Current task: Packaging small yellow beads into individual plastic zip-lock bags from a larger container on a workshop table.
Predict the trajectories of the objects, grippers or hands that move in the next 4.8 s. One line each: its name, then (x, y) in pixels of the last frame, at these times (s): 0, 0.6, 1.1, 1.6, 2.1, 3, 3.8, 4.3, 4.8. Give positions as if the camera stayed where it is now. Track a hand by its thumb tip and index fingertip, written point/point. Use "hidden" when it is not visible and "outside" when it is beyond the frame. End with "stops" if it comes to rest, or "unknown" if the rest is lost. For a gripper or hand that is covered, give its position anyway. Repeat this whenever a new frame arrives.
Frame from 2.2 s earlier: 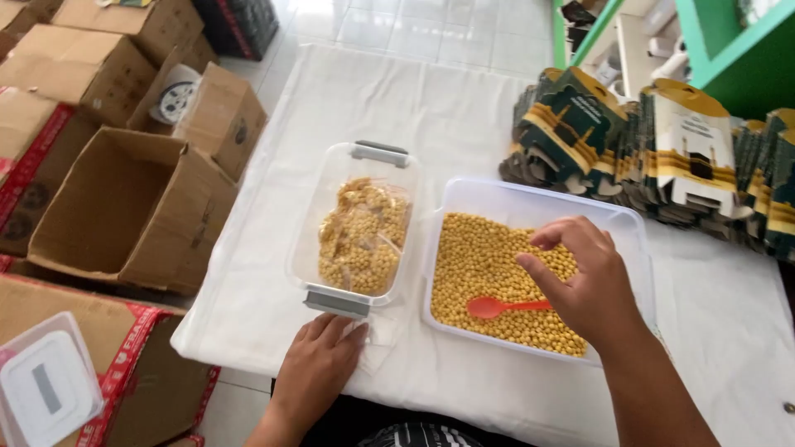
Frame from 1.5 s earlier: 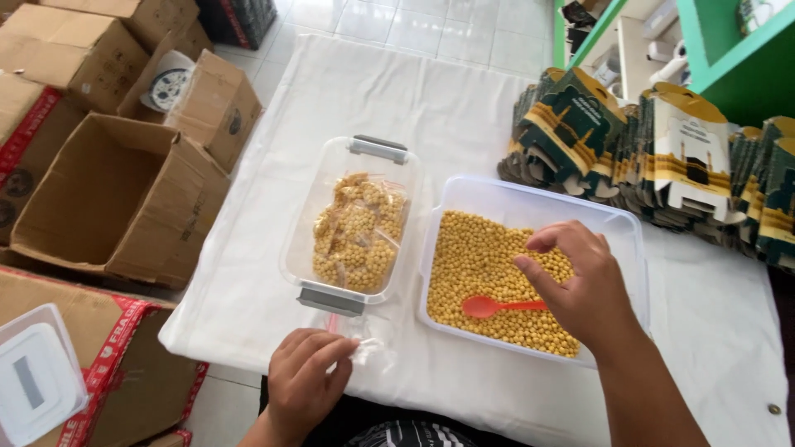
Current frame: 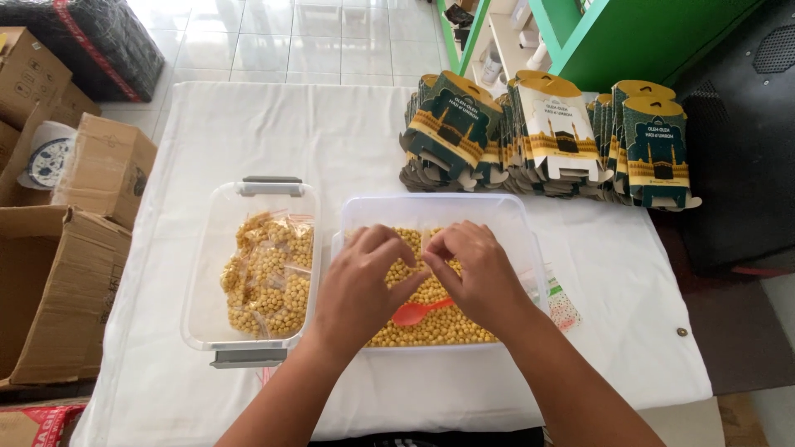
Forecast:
left hand: (420, 274)/(411, 266) (417, 268)/(418, 265) (416, 265)/(416, 266) (425, 269)/(420, 266) (422, 275)/(416, 273) (414, 263)/(406, 284) stops

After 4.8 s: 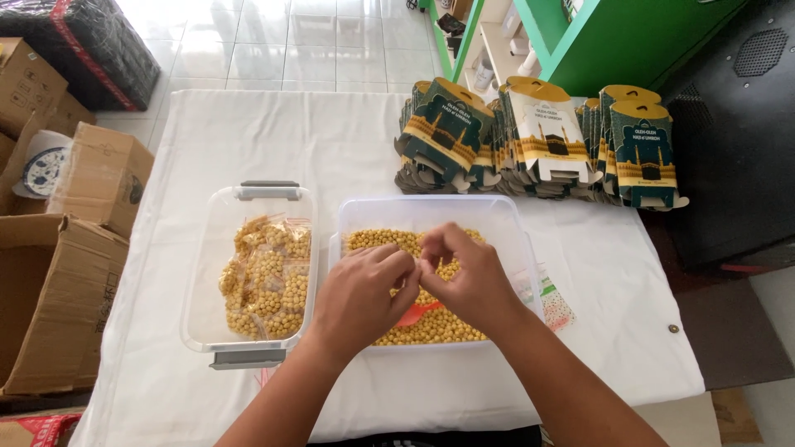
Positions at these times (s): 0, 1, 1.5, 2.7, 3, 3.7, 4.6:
red plastic spoon: (427, 308) (427, 308) (424, 311) (462, 266) (448, 273) (436, 315) (457, 287)
small clear zip-lock bag: (416, 266) (407, 269) (396, 263) (404, 273) (408, 279) (400, 263) (401, 270)
left hand: (413, 276)/(403, 285) (421, 278)/(422, 253) (415, 275)/(414, 247) (415, 284)/(415, 255) (411, 289)/(418, 259) (413, 274)/(408, 243) (413, 276)/(413, 251)
right hand: (418, 265)/(422, 256) (416, 265)/(427, 276) (442, 311)/(441, 308) (477, 259)/(486, 279) (453, 267)/(474, 280) (454, 308)/(452, 309) (479, 281)/(475, 292)

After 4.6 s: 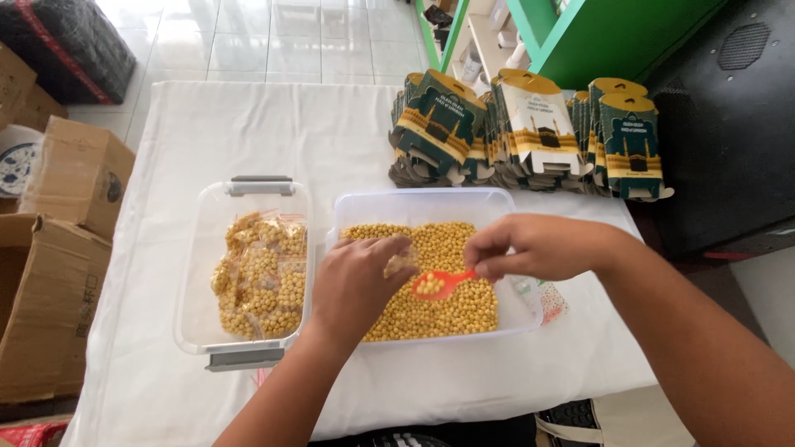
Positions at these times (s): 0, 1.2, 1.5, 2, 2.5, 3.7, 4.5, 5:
red plastic spoon: (456, 278) (423, 308) (436, 316) (465, 258) (443, 258) (433, 297) (460, 276) (450, 251)
right hand: (478, 272)/(473, 283) (438, 306)/(435, 309) (455, 315)/(449, 315) (488, 257)/(491, 269) (461, 256)/(469, 267) (447, 298)/(450, 299) (478, 274)/(479, 283) (454, 250)/(473, 268)

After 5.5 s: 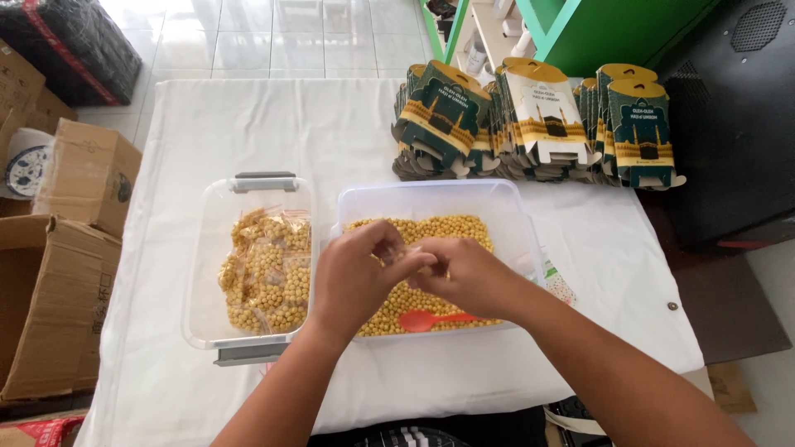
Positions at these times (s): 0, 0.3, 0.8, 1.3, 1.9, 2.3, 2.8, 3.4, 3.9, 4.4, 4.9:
small clear zip-lock bag: (404, 257) (419, 248) (418, 251) (414, 252) (417, 260) (407, 251) (254, 271) hidden hidden hidden hidden
small clear zip-lock bag: hidden hidden hidden hidden hidden hidden (292, 379) (292, 379) (271, 387) (405, 261) (425, 228)
left hand: (430, 258)/(400, 257) (413, 244)/(415, 245) (408, 239)/(407, 240) (406, 238)/(404, 241) (416, 247)/(418, 252) (392, 237)/(394, 242) (236, 276)/(235, 263) (288, 392)/(292, 378) (262, 399)/(256, 398) (418, 264)/(414, 257) (425, 232)/(393, 180)
right hand: (405, 284)/(412, 281) (410, 251)/(412, 221) (428, 239)/(428, 237) (426, 242)/(428, 241) (416, 249)/(421, 252) (420, 242)/(424, 243) (421, 248)/(429, 236) (426, 255)/(432, 245) (425, 255)/(430, 245) (415, 290)/(421, 255) (444, 219)/(440, 226)

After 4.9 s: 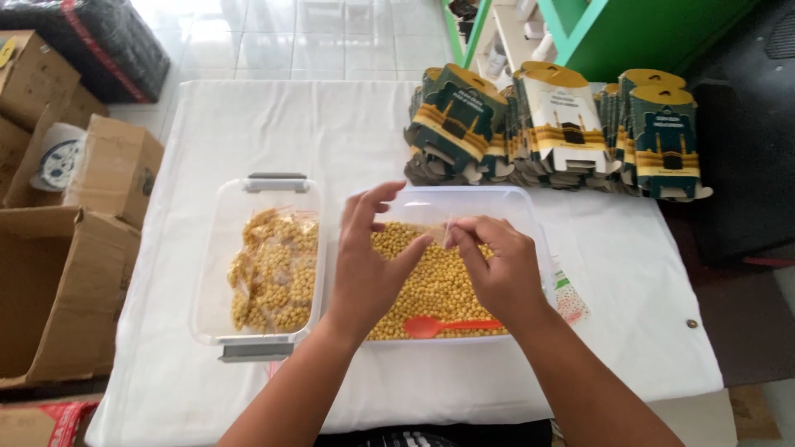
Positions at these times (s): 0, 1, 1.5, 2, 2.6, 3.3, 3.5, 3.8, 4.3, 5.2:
red plastic spoon: (447, 325) (447, 325) (447, 325) (447, 325) (447, 325) (447, 325) (447, 325) (447, 325) (423, 288) (466, 276)
small clear zip-lock bag: (431, 236) (431, 244) (431, 243) (436, 249) (439, 256) (439, 260) (435, 263) (415, 232) (410, 220) (418, 231)
left hand: (431, 239)/(400, 187) (426, 244)/(432, 244) (434, 247)/(435, 247) (434, 261)/(427, 271) (444, 271)/(450, 232) (444, 271)/(445, 242) (446, 268)/(447, 246) (435, 243)/(429, 211) (425, 228)/(424, 205) (431, 239)/(426, 211)
right hand: (451, 227)/(447, 234) (429, 249)/(432, 259) (431, 251)/(434, 259) (439, 251)/(449, 267) (442, 253)/(458, 253) (437, 253)/(457, 252) (444, 253)/(456, 255) (451, 283)/(454, 284) (437, 303)/(437, 300) (479, 275)/(475, 282)

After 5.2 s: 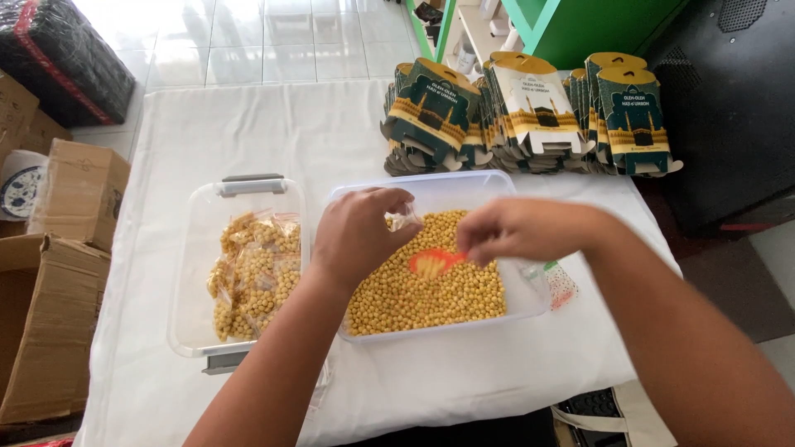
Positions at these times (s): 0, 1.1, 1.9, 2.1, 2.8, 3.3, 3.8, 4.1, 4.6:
red plastic spoon: (455, 258) (441, 305) stops
small clear zip-lock bag: (402, 220) (414, 229) (423, 222) (425, 221) (427, 221) (434, 220) (434, 221) (432, 221) (420, 219)
left hand: (416, 226)/(409, 198) (432, 244)/(429, 220) (429, 222)/(418, 226) (425, 219)/(416, 225) (429, 215)/(423, 231) (435, 224)/(427, 224) (439, 229)/(440, 198) (440, 225)/(438, 203) (437, 225)/(427, 196)
right hand: (467, 256)/(464, 265) (415, 245)/(435, 247) (426, 229)/(434, 231) (431, 225)/(438, 230) (425, 229)/(437, 211) (434, 214)/(441, 211) (436, 210)/(447, 226) (434, 212)/(447, 231) (429, 219)/(433, 218)

